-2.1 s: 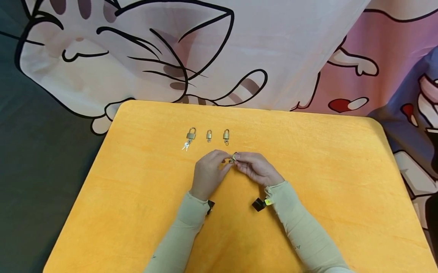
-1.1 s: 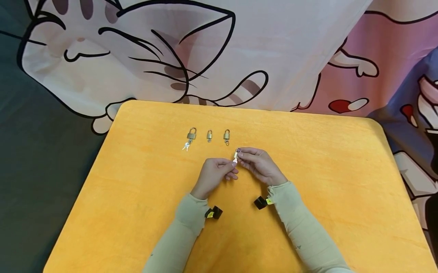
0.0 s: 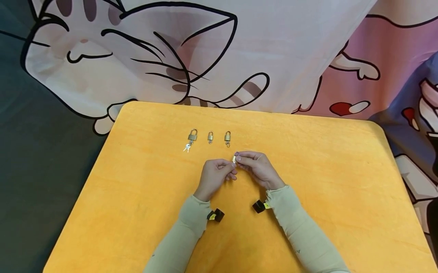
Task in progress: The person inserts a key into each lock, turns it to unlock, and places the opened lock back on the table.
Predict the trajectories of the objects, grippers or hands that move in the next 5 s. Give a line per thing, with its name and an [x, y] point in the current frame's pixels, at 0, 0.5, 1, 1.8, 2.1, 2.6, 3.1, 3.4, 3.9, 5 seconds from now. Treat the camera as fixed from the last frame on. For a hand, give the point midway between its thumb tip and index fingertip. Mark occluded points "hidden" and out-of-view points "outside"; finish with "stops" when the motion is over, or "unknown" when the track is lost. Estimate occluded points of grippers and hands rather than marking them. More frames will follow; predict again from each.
small brass padlock: [235, 159] [233, 159] [234, 160] [234, 160] [234, 161] [232, 159] [233, 158] [233, 158] [235, 157] [242, 140]
small silver keys on a ring: [233, 164] [233, 165] [232, 165] [232, 166] [232, 166] [231, 165] [231, 163] [232, 163] [234, 164] [241, 145]
right hand: [235, 157] [234, 158] [235, 158] [234, 159] [234, 159] [234, 158] [234, 159] [234, 159] [237, 157] [243, 140]

